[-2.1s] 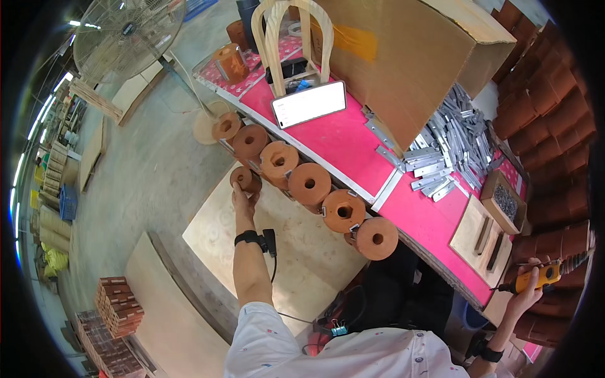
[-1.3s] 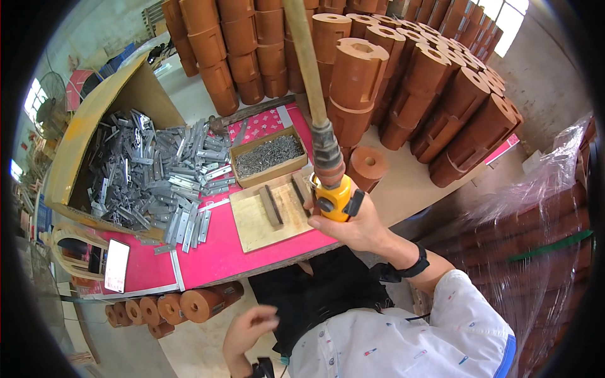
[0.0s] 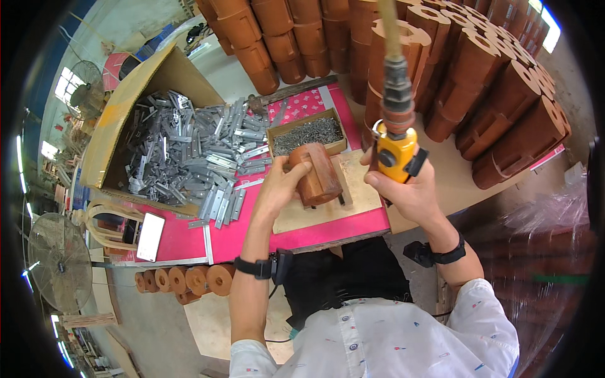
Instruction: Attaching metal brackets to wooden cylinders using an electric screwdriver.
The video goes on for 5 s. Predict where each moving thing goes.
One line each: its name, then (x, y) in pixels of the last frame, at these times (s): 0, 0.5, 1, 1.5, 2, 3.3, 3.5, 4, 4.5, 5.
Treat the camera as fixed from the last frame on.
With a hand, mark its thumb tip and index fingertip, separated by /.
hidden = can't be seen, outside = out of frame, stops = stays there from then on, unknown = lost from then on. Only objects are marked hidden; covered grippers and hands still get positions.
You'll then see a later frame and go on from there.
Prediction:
yellow power screwdriver: (395, 154) (374, 157) (378, 157) (382, 157) (379, 159) (376, 159) (374, 161) (377, 152) (381, 153) (342, 88)
brown wooden cylinder: (316, 174) (315, 180) (316, 180) (316, 180) (316, 180) (321, 181) (317, 181) (320, 187) stops
flat metal bracket: hidden hidden hidden (245, 213) (318, 187) (319, 183) (316, 182) (319, 186) stops
left hand: (306, 163)/(292, 154) (317, 173)/(300, 165) (253, 192)/(240, 184) (252, 201)/(244, 193) (328, 212)/(329, 204) (330, 212)/(312, 152) (327, 213)/(311, 150) (299, 152)/(297, 145) (295, 136)/(293, 134) (305, 182)/(303, 172)
right hand: (367, 178)/(375, 145) (345, 178)/(350, 150) (352, 177)/(358, 138) (356, 178)/(360, 149) (352, 178)/(357, 158) (348, 179)/(352, 157) (347, 179)/(351, 158) (350, 172)/(354, 151) (352, 174)/(360, 145) (307, 116)/(318, 95)

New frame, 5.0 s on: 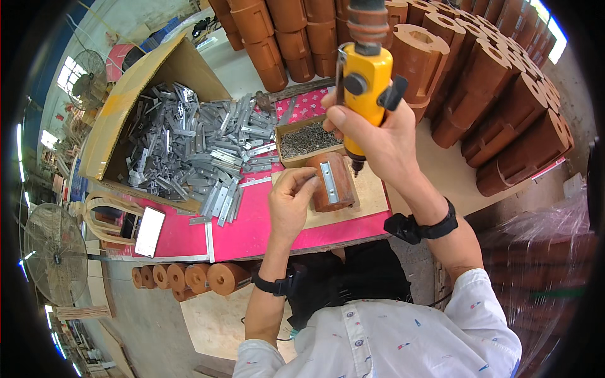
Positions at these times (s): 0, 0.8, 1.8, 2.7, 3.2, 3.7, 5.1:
yellow power screwdriver: (364, 90) (331, 94) (348, 96) (335, 89) (314, 89) (312, 91) (315, 107)
small dark screw: (317, 177) (329, 180) (336, 174) (328, 172) (325, 169) (323, 172) hidden
left hand: (314, 182)/(312, 171) (328, 186)/(322, 165) (338, 179)/(335, 161) (331, 173)/(327, 155) (322, 172)/(318, 159) (321, 174)/(319, 163) (348, 210)/(310, 154)
right hand: (327, 115)/(339, 95) (296, 122)/(305, 102) (320, 106)/(319, 98) (304, 104)/(307, 98) (286, 112)/(302, 92) (286, 118)/(302, 90) (287, 141)/(297, 100)

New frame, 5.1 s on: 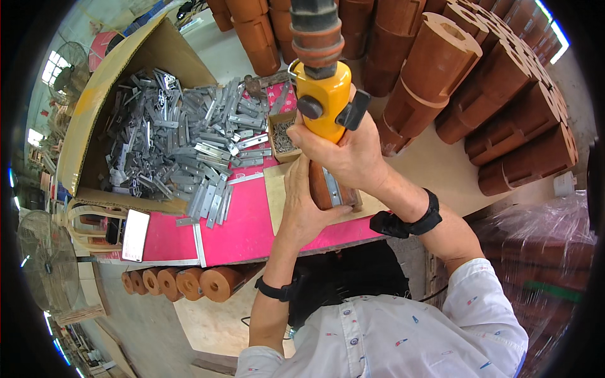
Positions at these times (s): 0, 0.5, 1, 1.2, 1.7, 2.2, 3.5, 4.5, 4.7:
yellow power screwdriver: (322, 99) (333, 99) (406, 108) (402, 111) (405, 113) (404, 108) (382, 115) (347, 115) (339, 111)
small dark screw: hidden hidden hidden hidden hidden hidden (333, 178) (331, 194) (330, 190)
left hand: (349, 209)/(309, 148) (344, 206)/(311, 146) (309, 132)/(308, 128) (305, 130)/(307, 128) (304, 132)/(306, 128) (307, 116)/(301, 113) (333, 188)/(331, 180) (330, 200)/(325, 185) (325, 195)/(322, 183)
right hand: (288, 140)/(300, 90) (296, 134)/(305, 102) (375, 116)/(377, 86) (376, 118)/(379, 82) (377, 120)/(380, 86) (377, 118)/(379, 83) (356, 125)/(353, 75) (299, 155)/(311, 122) (296, 152)/(309, 119)

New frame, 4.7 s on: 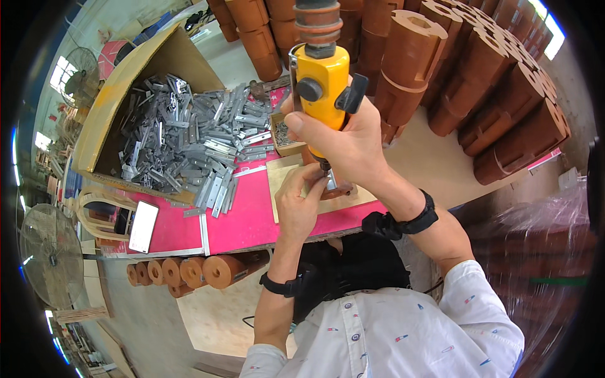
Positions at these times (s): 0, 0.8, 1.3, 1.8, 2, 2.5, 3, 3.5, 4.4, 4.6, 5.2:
yellow power screwdriver: (320, 90) (315, 93) (310, 102) (315, 110) (322, 109) (322, 98) (397, 120) (385, 128) (389, 131) (405, 135) (397, 136)
brown wooden cylinder: (331, 180) (331, 180) (323, 180) (318, 179) (319, 179) (325, 177) (337, 162) (338, 165) (331, 164) stops
left hand: (322, 180)/(319, 169) (323, 176)/(320, 167) (332, 189)/(316, 157) (340, 195)/(314, 146) (337, 197)/(312, 147) (330, 201)/(308, 148) (341, 190)/(345, 147) (320, 197)/(311, 147) (298, 133)/(297, 124) (276, 115)/(275, 106) (220, 116)/(216, 116)
right hand: (286, 123)/(297, 98) (286, 130)/(300, 88) (285, 135)/(301, 86) (286, 141)/(305, 89) (290, 145)/(304, 94) (299, 133)/(309, 91) (376, 143)/(389, 103) (362, 151)/(372, 112) (360, 154)/(368, 123) (376, 154)/(383, 130) (369, 155)/(379, 126)

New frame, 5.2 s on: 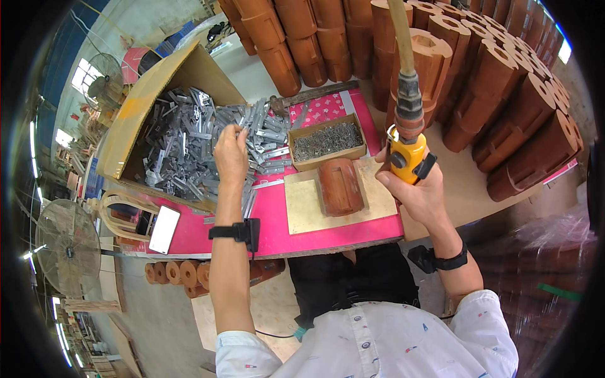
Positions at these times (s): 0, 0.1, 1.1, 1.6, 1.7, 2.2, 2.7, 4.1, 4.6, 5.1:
yellow power screwdriver: (406, 158) (405, 155) (396, 153) (397, 152) (400, 150) (400, 149) (398, 145) (379, 126) (345, 94) (337, 101)
flat metal bracket: (240, 126) (274, 140) (343, 185) (344, 191) stops
small dark screw: hidden hidden hidden hidden hidden hidden (312, 159) (339, 191) (345, 184) (343, 184)
left hand: (242, 133)/(238, 132) (282, 151)/(280, 143) (350, 210)/(334, 175) (326, 148)/(323, 143) (328, 149)/(326, 147) (325, 139)/(326, 135) (305, 153)/(308, 153) (340, 197)/(340, 188) (345, 190)/(338, 170) (341, 189)/(336, 171)
right hand: (379, 176)/(389, 148) (378, 174)/(387, 146) (369, 173)/(377, 148) (366, 169)/(377, 145) (372, 167)/(380, 137) (373, 163)/(380, 141) (374, 160)/(376, 132) (350, 146)/(351, 128) (315, 119)/(314, 104) (306, 130)/(315, 110)

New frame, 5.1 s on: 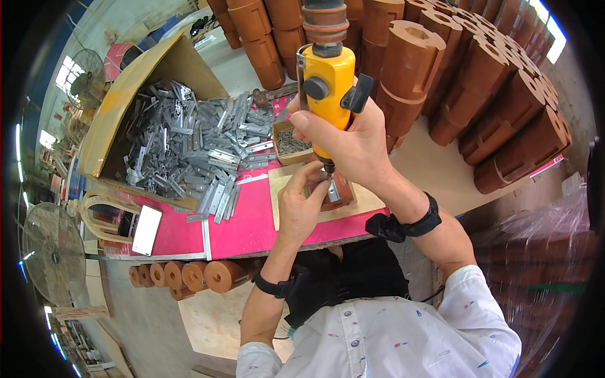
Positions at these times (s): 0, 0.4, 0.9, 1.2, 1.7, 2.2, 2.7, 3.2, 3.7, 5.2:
yellow power screwdriver: (327, 90) (320, 87) (307, 87) (308, 91) (310, 97) (316, 104) (326, 109) (342, 96) (395, 118) (346, 117)
left hand: (327, 183)/(321, 165) (325, 180)/(319, 165) (319, 171)/(317, 160) (319, 173)/(316, 163) (326, 182)/(314, 160) (345, 211)/(309, 153) (346, 210)/(307, 152) (314, 168)/(299, 139) (315, 138)/(313, 136) (333, 195)/(328, 178)
right hand: (294, 120)/(303, 99) (290, 120)/(303, 93) (282, 116)/(300, 79) (283, 120)/(300, 81) (285, 126)/(303, 84) (286, 135)/(303, 88) (293, 139)/(303, 98) (310, 121)/(318, 96) (370, 130)/(374, 96) (324, 131)/(322, 92)

